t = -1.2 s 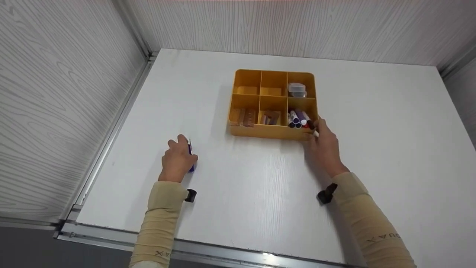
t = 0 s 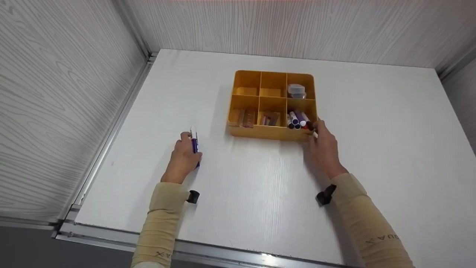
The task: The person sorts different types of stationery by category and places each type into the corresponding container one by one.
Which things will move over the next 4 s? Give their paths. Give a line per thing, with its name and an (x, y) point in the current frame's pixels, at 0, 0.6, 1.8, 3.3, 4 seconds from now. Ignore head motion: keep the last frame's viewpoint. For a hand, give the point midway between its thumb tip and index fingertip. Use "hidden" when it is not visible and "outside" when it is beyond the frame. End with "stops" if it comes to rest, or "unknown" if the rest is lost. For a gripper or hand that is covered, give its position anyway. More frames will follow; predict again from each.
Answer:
purple and white marker: (195, 147) (202, 128) (241, 106) (298, 109) hidden
left hand: (191, 139) (200, 125) (240, 117) (294, 113) (302, 112)

